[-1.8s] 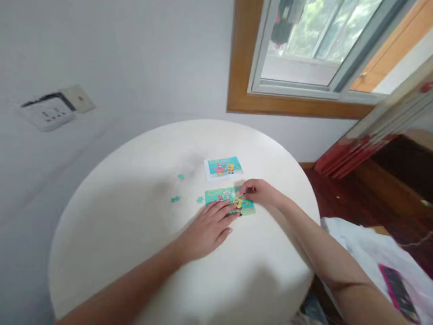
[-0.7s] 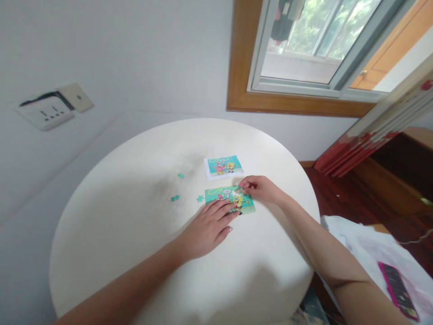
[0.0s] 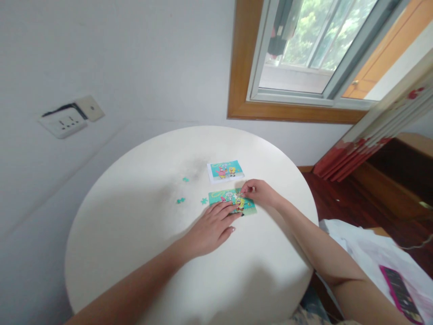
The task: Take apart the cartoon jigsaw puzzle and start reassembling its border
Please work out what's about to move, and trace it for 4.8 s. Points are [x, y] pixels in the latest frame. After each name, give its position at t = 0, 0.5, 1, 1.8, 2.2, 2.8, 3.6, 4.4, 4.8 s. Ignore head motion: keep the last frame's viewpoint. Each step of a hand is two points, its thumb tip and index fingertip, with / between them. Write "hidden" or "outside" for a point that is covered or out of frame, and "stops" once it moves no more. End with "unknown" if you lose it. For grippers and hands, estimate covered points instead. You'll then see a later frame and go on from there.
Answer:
small teal jigsaw piece: [242, 192] [235, 175] [187, 187] [181, 198] hidden hidden [189, 191] stops
small teal jigsaw piece: [181, 200] [181, 200] [181, 200] [181, 202] [181, 203] [183, 199] [242, 189] [238, 190] [236, 190]
left hand: [233, 228]/[242, 216] [235, 231]/[242, 217] [167, 178]/[174, 173] [175, 197]/[176, 198] [177, 209]/[178, 201] [182, 203]/[179, 203] [245, 236]/[250, 216] [245, 233]/[251, 214] [245, 231]/[251, 214]
right hand: [244, 195]/[242, 196] [236, 179]/[236, 178] [192, 189]/[189, 190] [186, 200]/[181, 202] [188, 200]/[185, 201] [187, 201]/[186, 201] [245, 192]/[245, 194] [241, 193]/[243, 193] [239, 190]/[243, 192]

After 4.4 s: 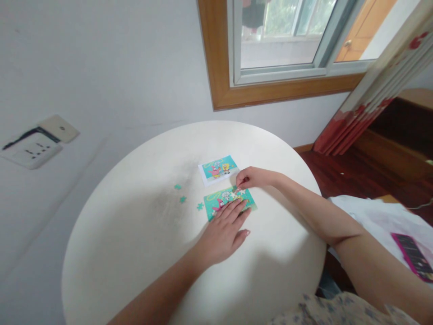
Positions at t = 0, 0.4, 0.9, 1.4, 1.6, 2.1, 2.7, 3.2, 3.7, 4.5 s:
small teal jigsaw piece: [235, 188] [233, 189] [234, 190] [235, 190] [237, 187] [237, 182] [213, 211] [212, 213] [212, 213] hidden
left hand: [248, 233]/[252, 211] [247, 232]/[252, 211] [245, 239]/[248, 218] [245, 239]/[249, 218] [234, 226]/[242, 213] [192, 193]/[201, 189] [197, 193]/[204, 189] [197, 194]/[205, 190] [196, 194]/[204, 190] [186, 189]/[193, 185]
right hand: [238, 191]/[240, 190] [236, 188]/[240, 189] [235, 191]/[241, 192] [235, 192]/[241, 193] [236, 188]/[241, 189] [239, 178]/[240, 182] [214, 212]/[217, 212] [214, 213]/[218, 214] [213, 215]/[218, 214] [226, 217]/[218, 216]

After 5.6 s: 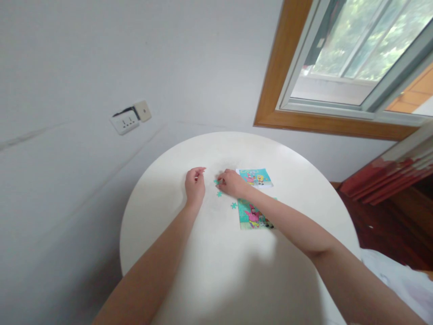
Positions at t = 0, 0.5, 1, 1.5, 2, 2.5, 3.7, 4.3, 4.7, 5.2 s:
small teal jigsaw piece: [216, 182] [216, 182] [218, 183] [248, 188] [273, 198] [271, 199] [276, 192] [272, 201] stops
left hand: [201, 173]/[204, 170] [211, 181]/[215, 179] [216, 182]/[216, 183] [244, 188]/[246, 190] [273, 239]/[281, 227] stops
right hand: [219, 185]/[219, 182] [221, 185]/[218, 185] [221, 185]/[219, 185] [253, 188]/[254, 195] [274, 201]/[274, 204] [272, 201]/[271, 205] [279, 193]/[274, 196] [276, 203]/[272, 203] [274, 206]/[270, 201] [277, 204]/[272, 206]

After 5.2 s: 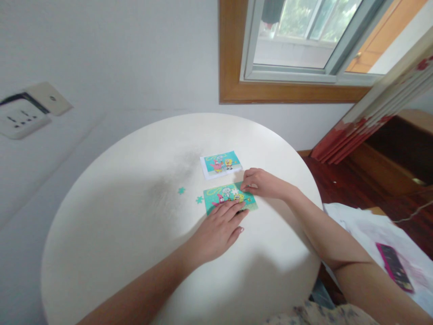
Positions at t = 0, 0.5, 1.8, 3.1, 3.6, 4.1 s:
left hand: [242, 229]/[249, 213] [243, 229]/[250, 214] [158, 170]/[169, 170] [185, 183]/[184, 190] [178, 180]/[181, 185] [184, 183]/[184, 186]
right hand: [246, 189]/[242, 192] [246, 188]/[241, 191] [203, 198]/[201, 200] [194, 186]/[191, 186] [195, 187]/[187, 187] [195, 186]/[192, 188]

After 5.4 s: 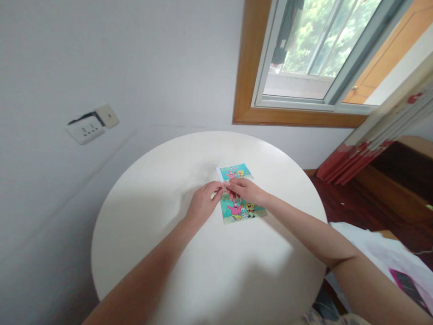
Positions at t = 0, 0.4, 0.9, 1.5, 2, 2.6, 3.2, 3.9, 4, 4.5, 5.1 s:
small teal jigsaw piece: [225, 188] [248, 190] [253, 192] [247, 195] [247, 195] hidden hidden hidden hidden hidden hidden
left hand: [222, 190]/[225, 189] [239, 202]/[246, 197] [244, 217]/[253, 206] [244, 217]/[253, 207] [246, 217]/[253, 206] [245, 217]/[252, 207] [246, 217]/[251, 206] [197, 175]/[203, 179] [199, 176]/[204, 179] [208, 197]/[211, 196] [211, 202]/[211, 201]
right hand: [225, 183]/[230, 194] [248, 186]/[250, 194] [254, 190]/[255, 195] [250, 193]/[249, 195] [248, 196]/[250, 196] [253, 191]/[249, 192] [253, 190]/[251, 194] [219, 201]/[215, 199] stops

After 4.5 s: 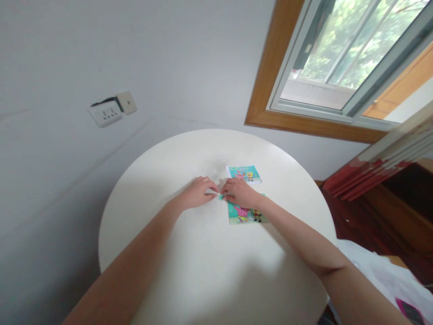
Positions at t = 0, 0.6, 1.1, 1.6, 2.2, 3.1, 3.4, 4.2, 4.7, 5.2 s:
small teal jigsaw piece: [221, 197] [221, 197] [237, 187] [264, 193] [262, 195] [265, 194] [262, 194] stops
left hand: [215, 194]/[218, 194] [218, 200]/[218, 199] [234, 193]/[234, 190] [247, 221]/[256, 210] stops
right hand: [225, 199]/[223, 195] [225, 200]/[222, 194] [239, 188]/[240, 190] [264, 194]/[262, 195] [262, 196]/[261, 196] [266, 194]/[266, 195] [265, 194]/[261, 195] [260, 197]/[262, 199] [260, 199]/[260, 197] [267, 197]/[262, 194]

